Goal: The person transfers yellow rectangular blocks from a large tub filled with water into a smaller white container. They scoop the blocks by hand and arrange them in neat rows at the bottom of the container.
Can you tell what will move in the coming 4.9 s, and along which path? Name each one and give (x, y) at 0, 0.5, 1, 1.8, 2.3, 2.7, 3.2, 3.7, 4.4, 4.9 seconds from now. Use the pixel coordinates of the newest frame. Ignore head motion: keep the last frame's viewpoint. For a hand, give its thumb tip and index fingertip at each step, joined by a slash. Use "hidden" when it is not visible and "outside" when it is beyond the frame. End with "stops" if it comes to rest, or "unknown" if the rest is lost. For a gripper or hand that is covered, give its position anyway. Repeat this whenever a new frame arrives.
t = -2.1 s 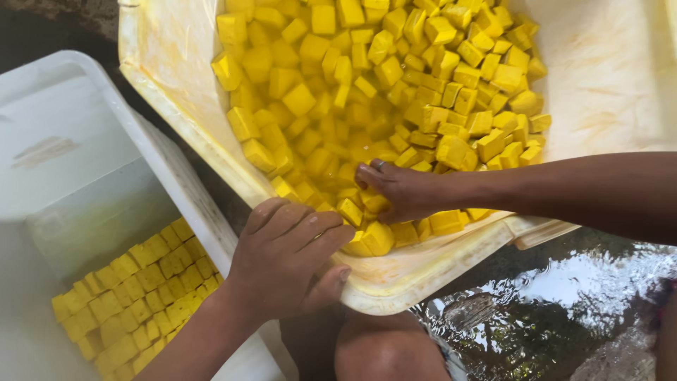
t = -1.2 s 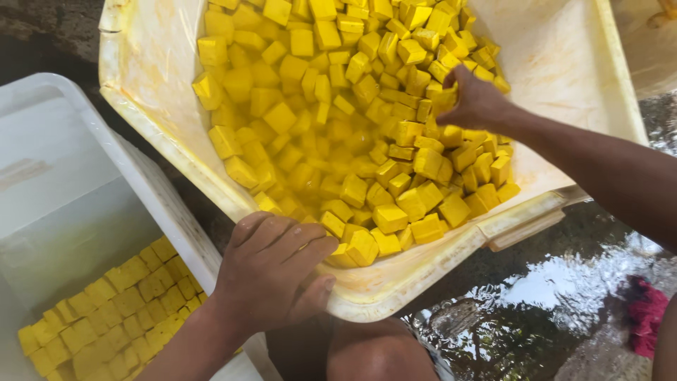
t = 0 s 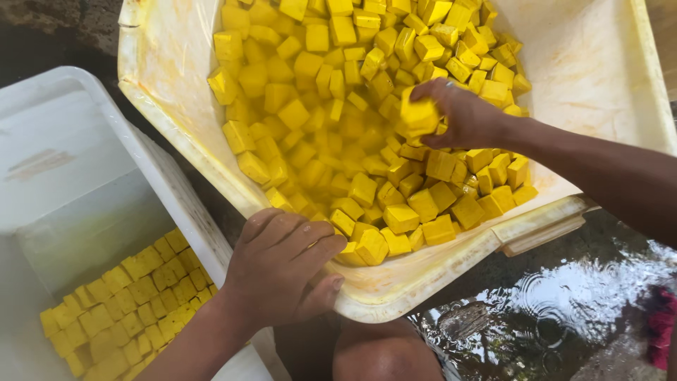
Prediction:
bunch of yellow blocks: (419, 116) (399, 125) (383, 124) (13, 264) (133, 219) (157, 215) (170, 211) (136, 242) stops
left hand: (341, 276)/(339, 239) (344, 280)/(341, 241) (351, 287)/(350, 252) (1, 238)/(7, 229) (151, 219)/(146, 208) (159, 218)/(155, 207) (169, 217)/(163, 196) (169, 217)/(139, 197) (316, 284)/(310, 244) (326, 270)/(322, 233)
right hand: (426, 140)/(417, 92) (409, 156)/(396, 115) (403, 151)/(365, 104) (79, 257)/(18, 227) (167, 217)/(123, 215) (184, 209)/(176, 203) (189, 199)/(188, 198) outside (433, 200)/(425, 163) (409, 173)/(405, 146)

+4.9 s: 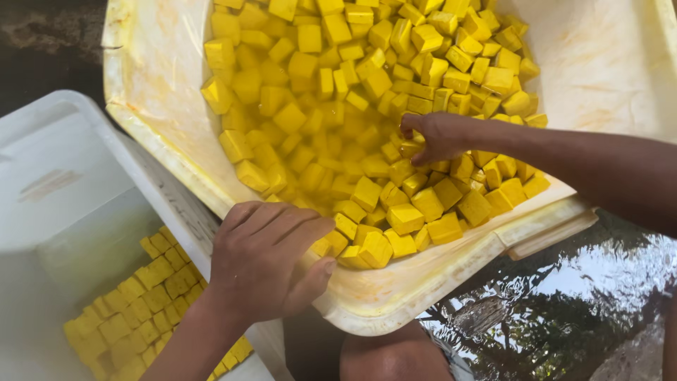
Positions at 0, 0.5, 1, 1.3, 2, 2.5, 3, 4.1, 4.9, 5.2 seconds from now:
bunch of yellow blocks: (411, 144) (405, 147) (413, 83) (459, 34) (484, 33) (491, 73) (482, 73) (476, 74) (470, 82) (475, 79)
right hand: (415, 161)/(409, 134) (407, 173)/(407, 134) (423, 105)/(420, 67) (459, 51)/(470, 7) (489, 57)/(497, 19) (492, 100)/(490, 61) (486, 100)/(487, 58) (470, 99)/(484, 51) (460, 121)/(472, 54) (474, 115)/(480, 53)

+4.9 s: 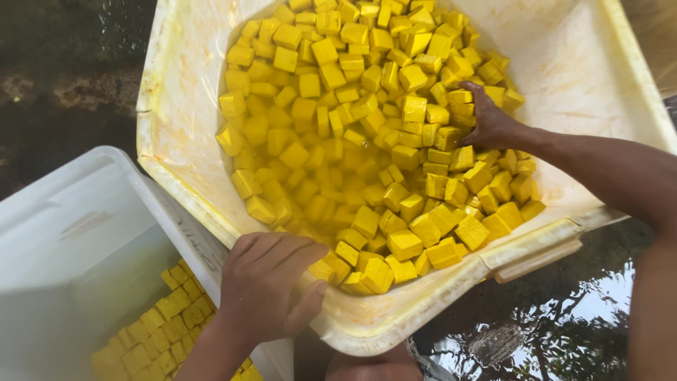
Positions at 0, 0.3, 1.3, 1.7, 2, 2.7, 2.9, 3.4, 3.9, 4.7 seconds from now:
bunch of yellow blocks: (461, 110) (466, 107) (478, 76) (157, 161) (35, 340) (142, 289) (138, 288) (146, 299) stops
left hand: (323, 284)/(319, 249) (330, 277)/(325, 245) (328, 284)/(326, 251) (39, 239)/(47, 227) (35, 308)/(45, 297) (145, 288)/(140, 280) (140, 289)/(125, 271) (156, 289)/(151, 279) (109, 276)/(79, 259) (308, 321)/(302, 268)
right hand: (455, 146)/(460, 85) (468, 140)/(469, 83) (485, 99)/(503, 48) (210, 164)/(207, 168) (82, 341)/(17, 308) (168, 280)/(123, 284) (156, 284)/(147, 275) (157, 274)/(158, 266) (229, 133)/(208, 112) (423, 120)/(430, 96)

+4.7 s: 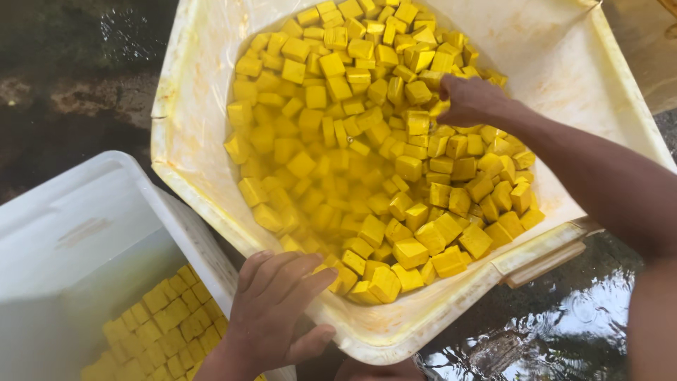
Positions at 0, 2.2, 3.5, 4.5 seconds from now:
bunch of yellow blocks: (436, 93) (76, 132) (108, 321) (81, 344)
left hand: (332, 327)/(324, 271) (251, 317)/(220, 279) (191, 310)/(146, 311) (310, 319)/(305, 285)
right hand: (432, 124)/(439, 100) (72, 190)/(61, 109) (118, 317)/(112, 303) (404, 88)/(404, 79)

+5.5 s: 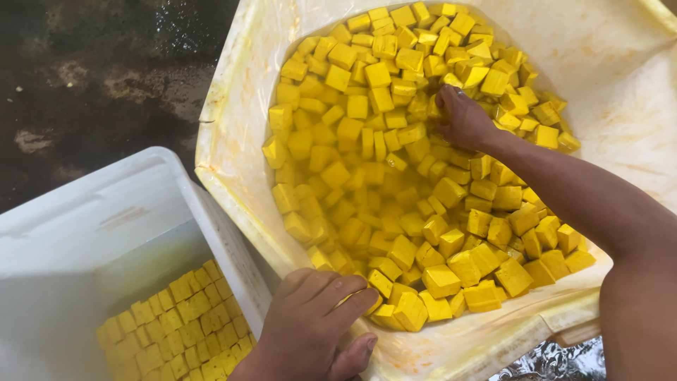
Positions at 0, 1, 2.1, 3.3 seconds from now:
bunch of yellow blocks: (438, 105) (421, 101) (369, 93) (191, 247)
left hand: (371, 340)/(369, 295) (372, 339)/(369, 295) (363, 339)/(359, 300) (158, 260)/(156, 242)
right hand: (433, 123)/(439, 101) (412, 117)/(425, 89) (372, 111)/(380, 72) (208, 250)/(180, 249)

